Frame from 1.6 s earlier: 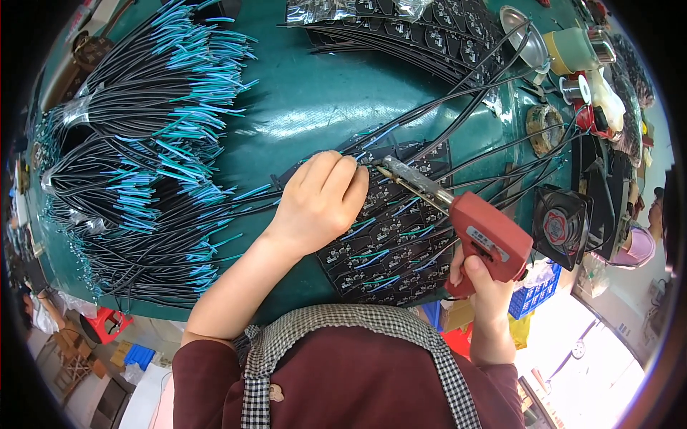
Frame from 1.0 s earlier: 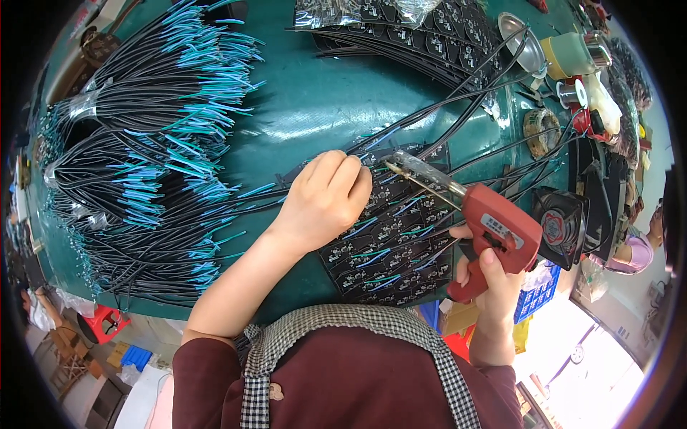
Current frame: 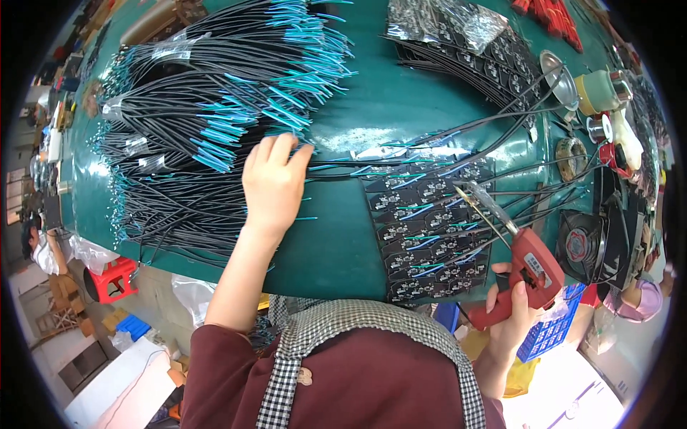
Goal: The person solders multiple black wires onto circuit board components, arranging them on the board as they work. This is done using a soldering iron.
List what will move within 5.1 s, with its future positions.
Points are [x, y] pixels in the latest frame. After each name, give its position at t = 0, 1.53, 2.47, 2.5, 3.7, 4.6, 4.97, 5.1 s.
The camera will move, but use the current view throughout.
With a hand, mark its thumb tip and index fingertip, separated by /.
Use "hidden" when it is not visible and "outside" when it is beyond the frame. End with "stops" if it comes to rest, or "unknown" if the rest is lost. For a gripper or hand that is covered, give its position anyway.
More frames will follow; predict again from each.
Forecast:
red soldering gun: [534, 263] [476, 282] [499, 270] [499, 270] [479, 268] [480, 264] [476, 268] [494, 269]
black wire with blue ends: [231, 177] [294, 180] [301, 181] [301, 181] [292, 181] stops
left hand: [302, 162]/[307, 149] [374, 223]/[388, 207] [377, 222]/[390, 206] [377, 222]/[390, 207] [375, 200]/[379, 195] [381, 197]/[379, 194] stops
right hand: [522, 281]/[528, 250] [455, 303]/[453, 284] [467, 298]/[477, 259] [471, 297]/[478, 259] [456, 289]/[459, 264] [456, 284]/[457, 261] [449, 290]/[456, 258] [473, 290]/[476, 256]

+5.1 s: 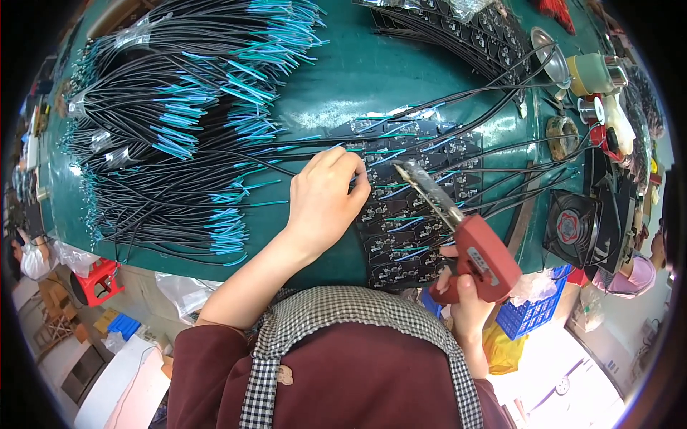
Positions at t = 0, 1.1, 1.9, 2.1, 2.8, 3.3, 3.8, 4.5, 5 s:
red soldering gun: [483, 253] [510, 248] [498, 240] [495, 242] [507, 245] [508, 243] [521, 228] [588, 295] [506, 304]
black wire with blue ends: [258, 161] [277, 167] stops
black wire with blue ends: hidden [288, 185] [298, 180] [298, 179] [300, 180] [300, 183] [303, 183] [305, 174] [305, 177]
left hand: [359, 177]/[356, 173] [393, 186]/[404, 170] [393, 175]/[408, 159] [391, 174]/[410, 159] [395, 178]/[412, 165] [400, 185]/[413, 172] [400, 185]/[415, 170] [383, 196]/[399, 179] [247, 201]/[240, 194]
right hand: [461, 277]/[463, 239] [492, 271]/[493, 233] [479, 258]/[477, 237] [471, 259]/[475, 236] [490, 265]/[492, 231] [490, 263]/[493, 242] [507, 247]/[508, 217] [564, 333]/[585, 268] [491, 328]/[500, 283]

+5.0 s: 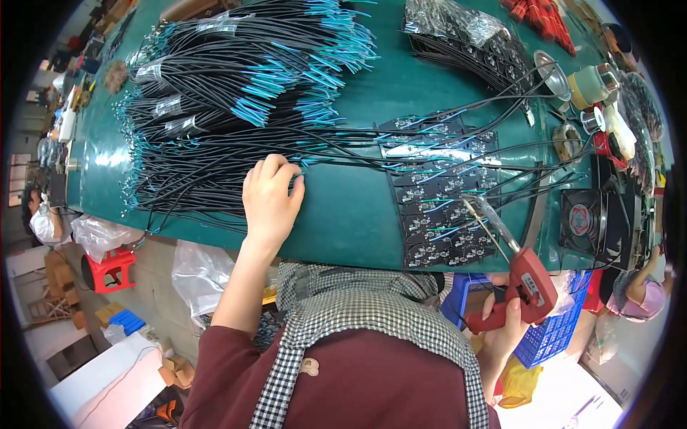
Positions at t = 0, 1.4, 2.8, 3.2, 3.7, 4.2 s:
red soldering gun: [530, 279] [493, 261] [487, 263] [487, 268] [494, 278] [485, 279]
black wire with blue ends: [225, 180] [312, 200] [315, 199] stops
left hand: [298, 181]/[294, 172] [395, 205]/[409, 191] [396, 204]/[410, 192] [396, 205]/[410, 192] [401, 209]/[411, 196] [402, 214]/[413, 202]
right hand: [520, 298]/[523, 265] [478, 276]/[472, 258] [469, 277]/[462, 266] [466, 284]/[468, 258] [474, 296]/[475, 266] [465, 292]/[462, 278]

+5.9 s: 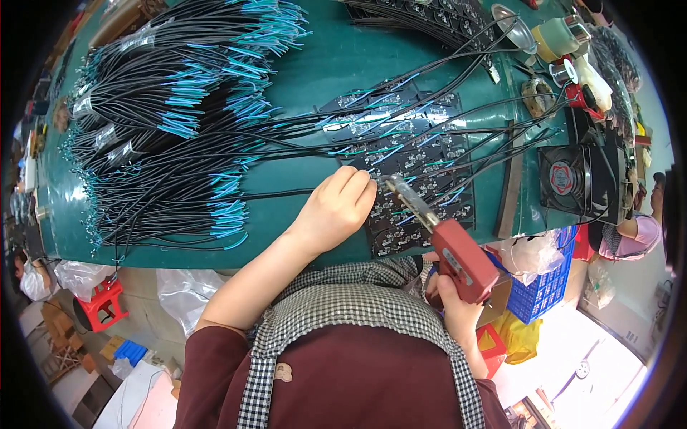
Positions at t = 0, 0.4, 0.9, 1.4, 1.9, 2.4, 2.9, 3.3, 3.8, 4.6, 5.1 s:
red soldering gun: [462, 256] [484, 252] [490, 248] [491, 248] [514, 249] [501, 229] [496, 227] [484, 241] [500, 233] [493, 244] [513, 247]
black wire with blue ends: hidden hidden [161, 252] [166, 247] [305, 191] [311, 186] [310, 187] [308, 189] [307, 189] [310, 192] [304, 196]
left hand: [360, 202]/[371, 184] [366, 205]/[374, 186] [223, 203]/[213, 191] [231, 250]/[228, 246] [396, 170]/[410, 159] [393, 176]/[404, 159] [395, 175]/[406, 159] [393, 174]/[405, 158] [394, 171]/[407, 158] [402, 184]/[410, 169] [398, 191]/[410, 171]
right hand: [429, 278]/[437, 251] [466, 272]/[467, 244] [472, 266]/[473, 240] [477, 269]/[475, 239] [499, 267]/[499, 234] [486, 249]/[480, 224] [483, 245]/[473, 230] [456, 258]/[464, 229] [484, 255]/[481, 222] [474, 261]/[472, 244] [498, 267]/[497, 233]

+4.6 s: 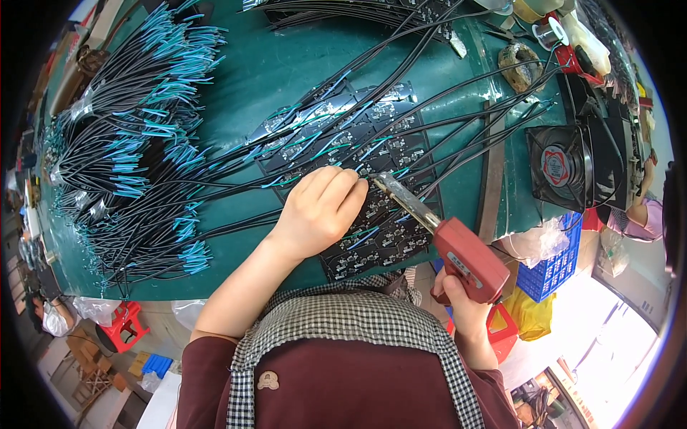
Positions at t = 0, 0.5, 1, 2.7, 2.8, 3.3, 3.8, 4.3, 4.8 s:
red soldering gun: [468, 255] [488, 263] [477, 270] [443, 285] [440, 284] [437, 286] [445, 295] [441, 300] [439, 299]
black wire with blue ends: hidden hidden [144, 276] [225, 259] [227, 258] [227, 259] [230, 259] stops
left hand: [352, 200]/[358, 184] [350, 208]/[360, 184] [192, 267]/[190, 257] [315, 240]/[323, 226] [316, 240]/[323, 225] [317, 238]/[324, 224] [319, 243]/[327, 227] [323, 248]/[332, 234] [324, 249]/[333, 234]
right hand: [443, 278]/[446, 254] [466, 290]/[472, 244] [458, 294]/[463, 254] [421, 313]/[419, 275] [417, 311]/[416, 280] [412, 311]/[412, 281] [421, 325]/[425, 278] [417, 325]/[417, 295] [415, 324]/[419, 290]

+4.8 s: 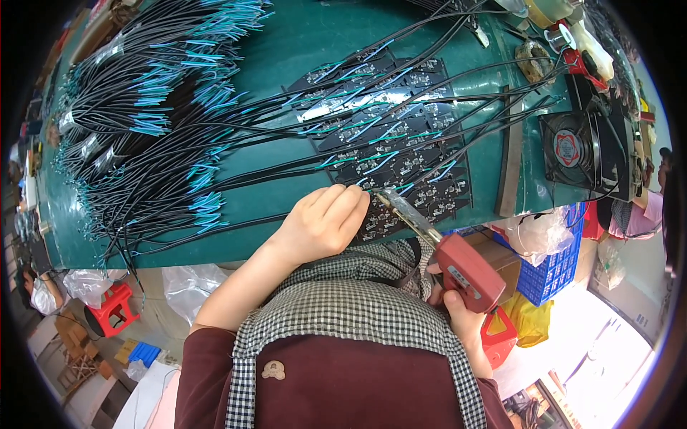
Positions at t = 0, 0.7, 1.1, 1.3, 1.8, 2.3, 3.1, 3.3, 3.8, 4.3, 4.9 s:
red soldering gun: [467, 268] [490, 254] [492, 257] [511, 259] [510, 252] [499, 241] [501, 248] [501, 252] [497, 255] [506, 246] [529, 258]
black wire with blue ends: [247, 223] [260, 217] stops
black wire with blue ends: hidden hidden [142, 246] [143, 238] [274, 219] [274, 218] [274, 217] [279, 218] [278, 218] stops
left hand: [352, 211]/[364, 194] [233, 226]/[229, 220] [204, 240]/[200, 230] [199, 215]/[196, 207] [385, 183]/[401, 163] [384, 183]/[403, 161] [388, 184]/[405, 163] [392, 190]/[410, 171] [394, 192]/[409, 172] [397, 193]/[410, 173] [395, 201]/[412, 176]
right hand: [446, 293]/[444, 262] [473, 280]/[469, 243] [475, 283]/[468, 245] [494, 283]/[490, 244] [492, 275]/[489, 236] [480, 262]/[477, 234] [478, 272]/[480, 234] [476, 275]/[478, 239] [473, 273]/[475, 254] [485, 267]/[488, 249] [510, 277]/[511, 247]

